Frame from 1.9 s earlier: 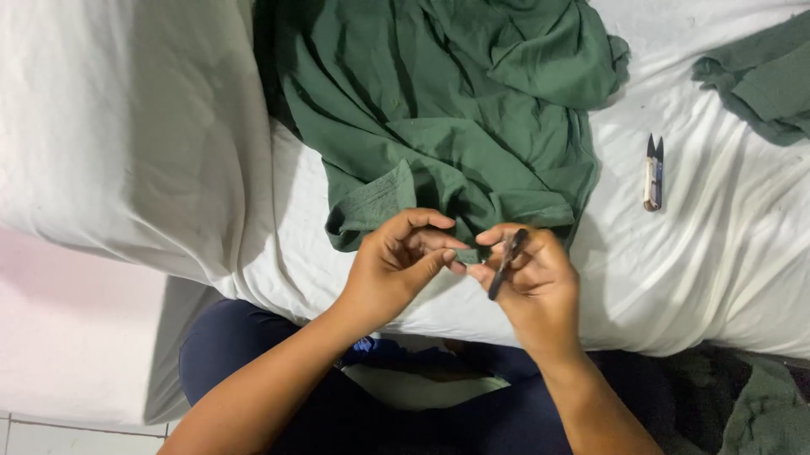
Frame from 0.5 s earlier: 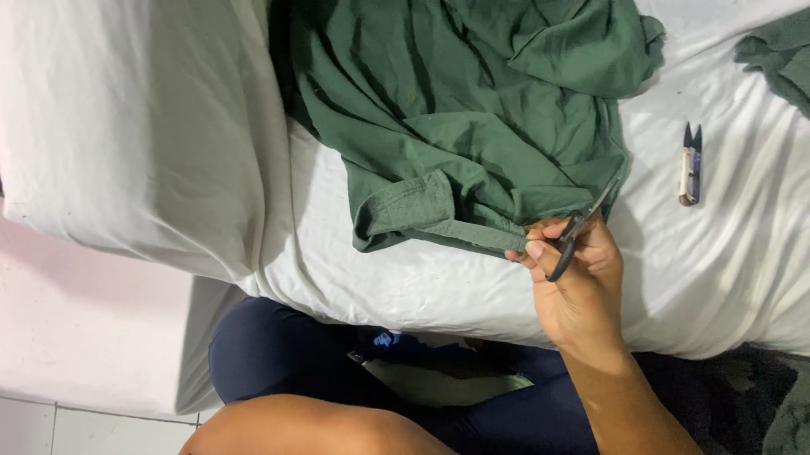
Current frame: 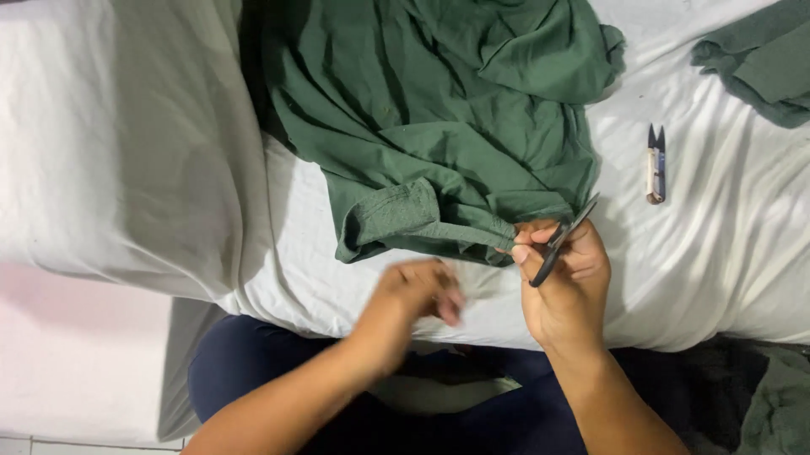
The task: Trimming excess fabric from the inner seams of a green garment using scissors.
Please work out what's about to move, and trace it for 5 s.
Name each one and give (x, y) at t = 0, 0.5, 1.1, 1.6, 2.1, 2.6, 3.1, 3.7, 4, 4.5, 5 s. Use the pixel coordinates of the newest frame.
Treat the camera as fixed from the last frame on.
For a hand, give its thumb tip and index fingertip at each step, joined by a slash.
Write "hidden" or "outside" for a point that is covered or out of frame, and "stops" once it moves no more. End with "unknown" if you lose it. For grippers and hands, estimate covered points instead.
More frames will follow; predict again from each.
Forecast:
black-handled scissors: (563, 235) (536, 232) (545, 232) (564, 227) (560, 228) (567, 221) (556, 225) (542, 228) (541, 227) (550, 222) (543, 227)
left hand: (453, 281)/(478, 302) (443, 246)/(424, 263) (407, 223)/(414, 243) (371, 203)/(406, 210) (446, 255)/(447, 249) (442, 263)/(444, 240) (474, 272)/(483, 260) (483, 270)/(469, 255) (478, 264)/(473, 267) (455, 253)/(459, 256) (465, 260)/(468, 259)
right hand: (515, 247)/(538, 239) (488, 254)/(512, 245) (495, 252)/(522, 245) (514, 246)/(540, 241) (513, 248)/(537, 242) (521, 237)/(540, 233) (512, 245)/(530, 241) (499, 251)/(519, 246) stops

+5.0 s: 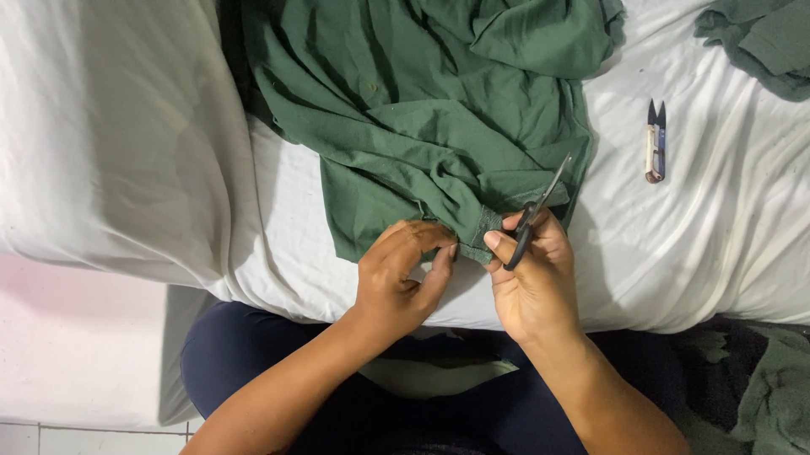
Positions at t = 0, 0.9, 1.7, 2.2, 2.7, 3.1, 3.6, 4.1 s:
black-handled scissors: (537, 209) (538, 207) (471, 299) (470, 286) (469, 280) (467, 276) (533, 258) (533, 229)
left hand: (455, 243)/(457, 242) (447, 242)/(454, 244) (434, 234)/(435, 234) (439, 238)/(439, 235) (443, 242)/(445, 238) (447, 243)/(448, 242) (422, 230)/(427, 229) (422, 235)/(415, 230)
right hand: (496, 232)/(514, 229) (495, 230)/(514, 227) (471, 327)/(468, 340) (477, 311)/(472, 336) (477, 301)/(471, 333) (475, 299)/(469, 332) (523, 286)/(506, 291) (498, 244)/(538, 233)

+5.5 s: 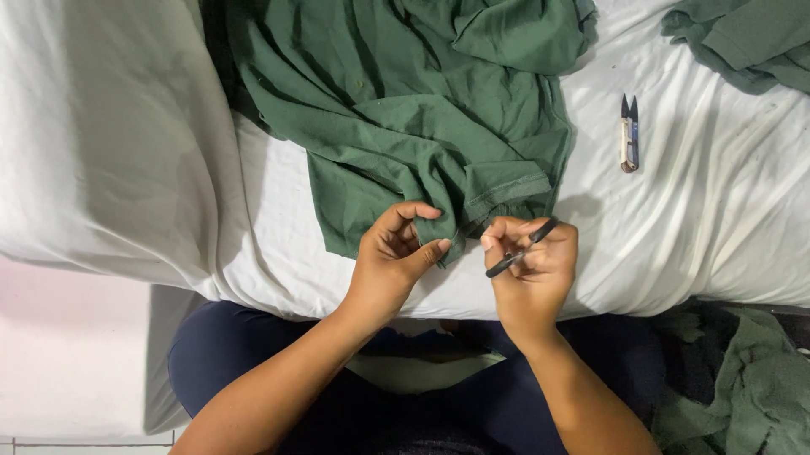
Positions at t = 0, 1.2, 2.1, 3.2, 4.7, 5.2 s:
black-handled scissors: (520, 249) (542, 139) (547, 152) (526, 195) (482, 224) (458, 228)
left hand: (439, 244)/(430, 216) (413, 238)/(411, 183) (406, 209)/(408, 209) (445, 228)/(435, 213) (439, 230)/(433, 206) (411, 214)/(406, 193)
right hand: (481, 236)/(518, 230) (500, 158)/(538, 145) (506, 175)/(537, 162) (482, 200)/(519, 186) (449, 229)/(485, 209) (459, 246)/(491, 235)

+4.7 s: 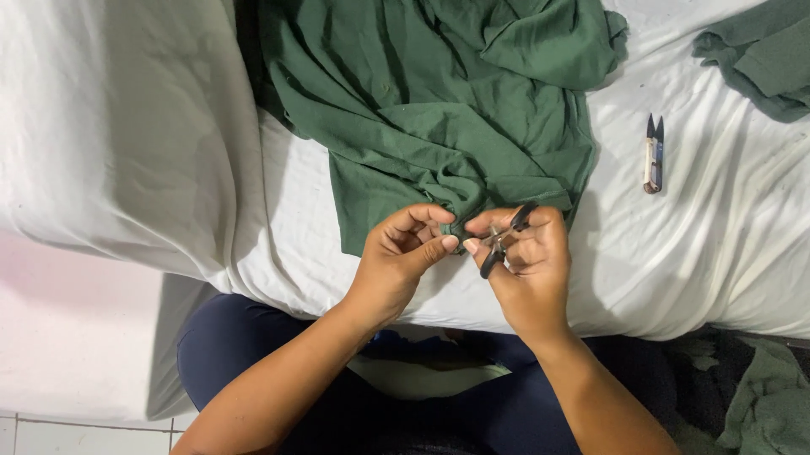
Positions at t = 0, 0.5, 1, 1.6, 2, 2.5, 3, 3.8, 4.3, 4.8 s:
black-handled scissors: (500, 238) (474, 239) (469, 239) (470, 238) (472, 238) (514, 231) (517, 237) (561, 233) (558, 224) (581, 205)
left hand: (456, 239)/(451, 216) (428, 222)/(424, 201) (427, 219)/(419, 201) (426, 215)/(414, 198) (420, 211)/(408, 197) (429, 214)/(414, 199) (454, 247)/(442, 231) (445, 243)/(433, 223) (454, 245)/(437, 216) (441, 226)/(437, 188)
right hand: (466, 240)/(504, 222) (474, 257)/(508, 248) (485, 259)/(508, 251) (476, 239)/(507, 254) (461, 257)/(500, 256) (481, 245)/(506, 243) (483, 240)/(509, 236) (520, 227)/(540, 233) (508, 231)/(537, 226) (529, 221)/(549, 214)

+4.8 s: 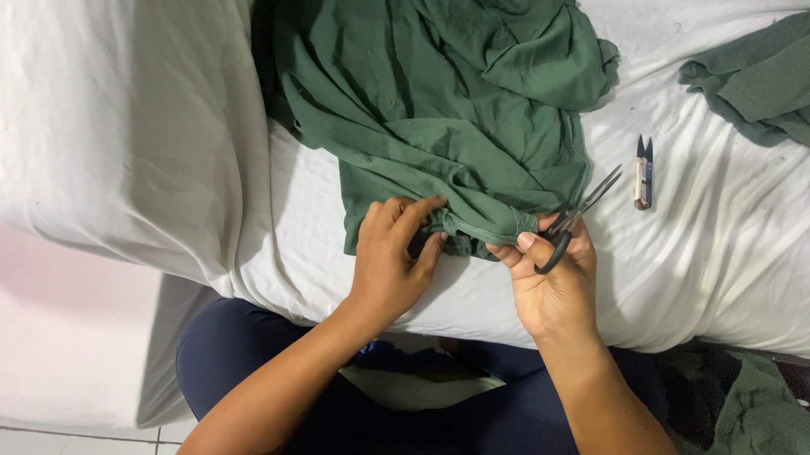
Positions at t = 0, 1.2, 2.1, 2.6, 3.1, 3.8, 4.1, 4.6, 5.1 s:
black-handled scissors: (573, 217) (510, 240) (515, 243) (477, 245) (476, 249) (499, 244) (479, 250) (485, 244) (479, 248)
left hand: (439, 235)/(437, 198) (432, 217)/(427, 223) (464, 251)/(472, 236) (434, 229)/(440, 236) (434, 234)/(442, 243) (432, 229)/(442, 238) stops
right hand: (524, 232)/(543, 226) (472, 250)/(499, 237) (470, 251)/(493, 237) (484, 262)/(514, 250) (487, 265)/(513, 253) (493, 259)/(530, 252) (485, 260)/(522, 251) (497, 248)/(527, 248) (483, 258)/(518, 250)

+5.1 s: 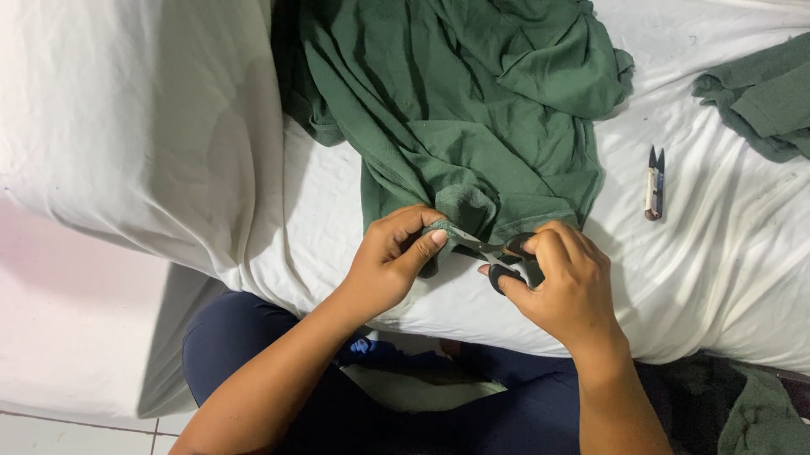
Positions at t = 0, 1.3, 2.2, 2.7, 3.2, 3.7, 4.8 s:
black-handled scissors: (490, 252) (518, 250) (523, 241) (561, 222) (557, 228) (564, 220) (555, 212)
left hand: (444, 230)/(451, 240) (480, 248)/(487, 222) (424, 206)/(444, 184) (378, 197)/(414, 191) (381, 208)/(417, 184) (460, 258)/(470, 223) (324, 175)/(326, 160)
right hand: (494, 262)/(529, 255) (484, 248)/(513, 238) (490, 255)/(515, 233) (523, 223)/(557, 198) (517, 229)/(554, 213) (522, 221)/(551, 214) (532, 228)/(572, 208)

